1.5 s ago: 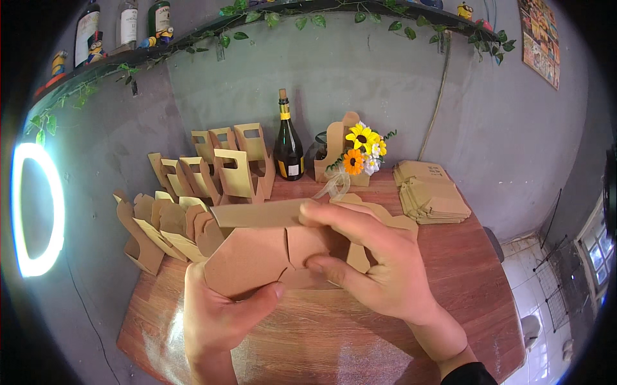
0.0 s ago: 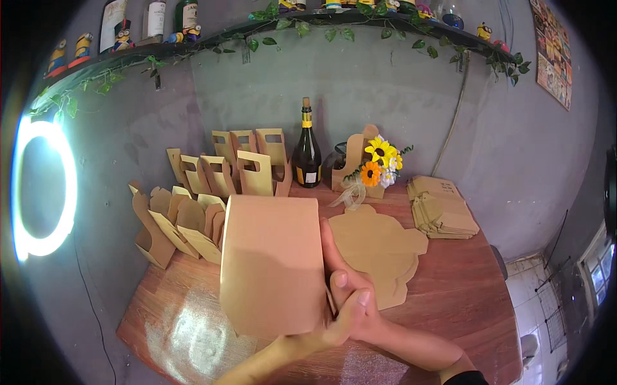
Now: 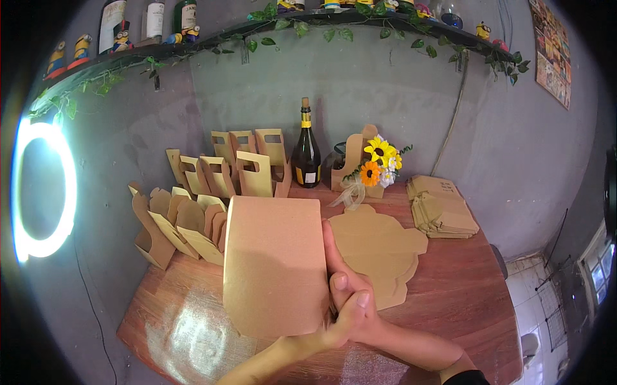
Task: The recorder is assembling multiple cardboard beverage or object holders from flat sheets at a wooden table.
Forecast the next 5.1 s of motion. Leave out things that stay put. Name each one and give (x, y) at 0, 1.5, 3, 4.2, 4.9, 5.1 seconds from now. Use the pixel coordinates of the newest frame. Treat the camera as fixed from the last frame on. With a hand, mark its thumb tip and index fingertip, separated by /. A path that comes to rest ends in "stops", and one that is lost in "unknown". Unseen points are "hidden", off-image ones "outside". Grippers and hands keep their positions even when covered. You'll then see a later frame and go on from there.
folded brown cardboard box: (277, 265) (288, 255) (242, 243) stops
die-cut brown cardboard box sheet: (374, 252) (374, 252) (374, 252) (356, 256) (352, 257) (360, 241)
left hand: (358, 292)/(317, 227) (319, 247)/(332, 249) (377, 377)/(373, 333) (278, 246)/(257, 200) (266, 250)/(257, 233) (265, 249)/(256, 234)
right hand: (330, 277)/(327, 225) (347, 271)/(326, 207) (274, 276)/(297, 240) (375, 244)/(365, 234) (424, 246)/(421, 226) (429, 234)/(425, 216)

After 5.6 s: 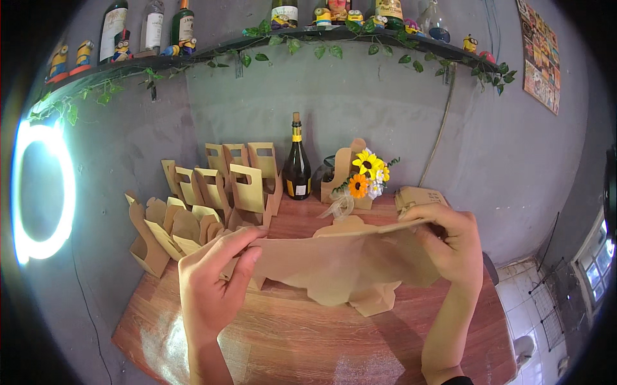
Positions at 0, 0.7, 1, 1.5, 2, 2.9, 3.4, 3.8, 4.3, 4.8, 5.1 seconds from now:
die-cut brown cardboard box sheet: (342, 258) (313, 267) (299, 263) (323, 339) (330, 260) (300, 255) (303, 255) (300, 253) (295, 253) (290, 241) (296, 235)
left hand: (255, 249)/(255, 232) (267, 260)/(264, 239) (272, 262)/(271, 245) (319, 294)/(318, 285) (226, 255)/(255, 214) (307, 283)/(310, 259) (313, 285)/(312, 261) (310, 280)/(309, 258) (305, 276)/(306, 259) (274, 264)/(285, 241) (215, 260)/(239, 221)
right hand: (416, 228)/(406, 218) (384, 252)/(385, 209) (342, 269)/(345, 218) (343, 306)/(323, 274) (384, 237)/(387, 208) (333, 274)/(348, 232) (343, 271)/(354, 233) (338, 271)/(342, 230) (332, 262)/(332, 234) (312, 319)/(304, 293) (337, 296)/(336, 284)

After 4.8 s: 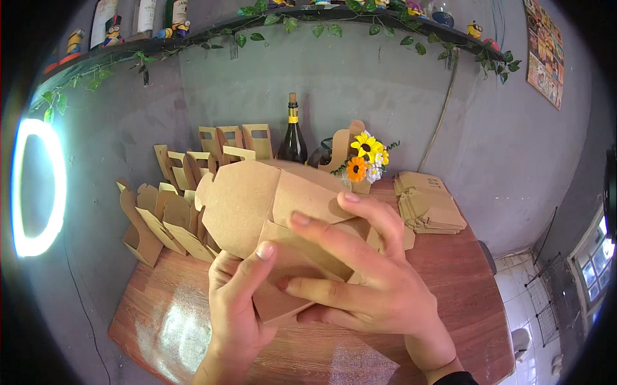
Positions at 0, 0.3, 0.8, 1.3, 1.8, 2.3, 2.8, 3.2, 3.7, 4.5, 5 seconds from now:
die-cut brown cardboard box sheet: (284, 226) (292, 220) (300, 243) (298, 233) (302, 235) (276, 254) (264, 245) (267, 233) (259, 230) (286, 252) (282, 253)
left hand: (267, 253)/(280, 226) (203, 248)/(229, 204) (274, 293)/(293, 263) (285, 276)/(289, 246) (290, 275)/(297, 247) (187, 307)/(246, 257) (247, 297)/(286, 246) (228, 319)/(299, 226) (219, 284)/(265, 231) (204, 216)/(281, 204) (190, 246)/(272, 212)
right hand: (309, 312)/(300, 284) (337, 288)/(336, 275) (341, 275)/(353, 263) (339, 268)/(353, 264) (334, 252)/(359, 228) (316, 277)/(311, 218) (268, 322)/(300, 209) (257, 333)/(290, 228) (245, 350)/(259, 251) (341, 261)/(316, 214) (339, 245)/(337, 211)

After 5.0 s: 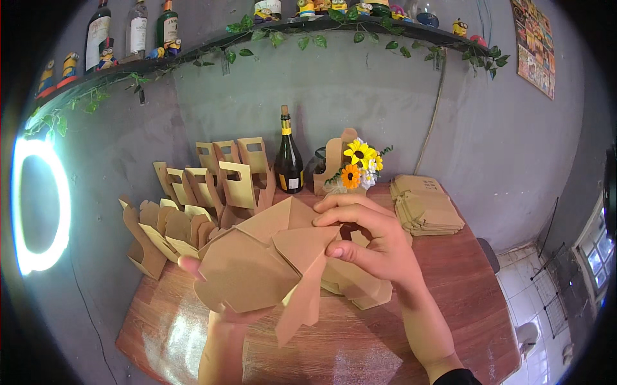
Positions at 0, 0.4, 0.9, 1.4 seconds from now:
die-cut brown cardboard box sheet: (270, 262) (286, 253) (273, 270) (276, 287)
left hand: (185, 258)/(259, 224) (304, 313)/(299, 264) (279, 274)/(284, 240) (276, 297)/(280, 248)
right hand: (324, 252)/(321, 221) (319, 217)/(327, 217) (294, 305)/(287, 253) (304, 246)/(316, 229)

